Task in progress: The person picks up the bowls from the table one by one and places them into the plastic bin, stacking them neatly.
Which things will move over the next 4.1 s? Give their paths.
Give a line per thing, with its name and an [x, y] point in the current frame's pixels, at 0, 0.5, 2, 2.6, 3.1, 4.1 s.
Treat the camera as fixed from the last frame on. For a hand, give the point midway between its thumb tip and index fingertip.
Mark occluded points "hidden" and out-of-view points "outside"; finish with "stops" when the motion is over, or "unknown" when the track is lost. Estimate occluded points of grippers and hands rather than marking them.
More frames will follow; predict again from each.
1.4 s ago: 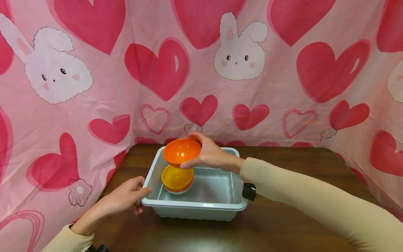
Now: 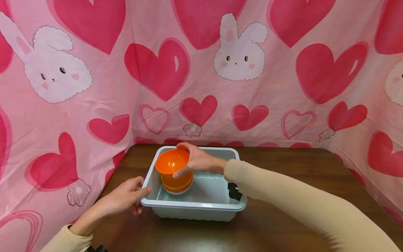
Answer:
orange bowl: [173, 162] [173, 164] [175, 170] [175, 172] stops
right hand: [173, 161] [174, 163] [175, 169] [176, 170] [176, 173] [176, 177]

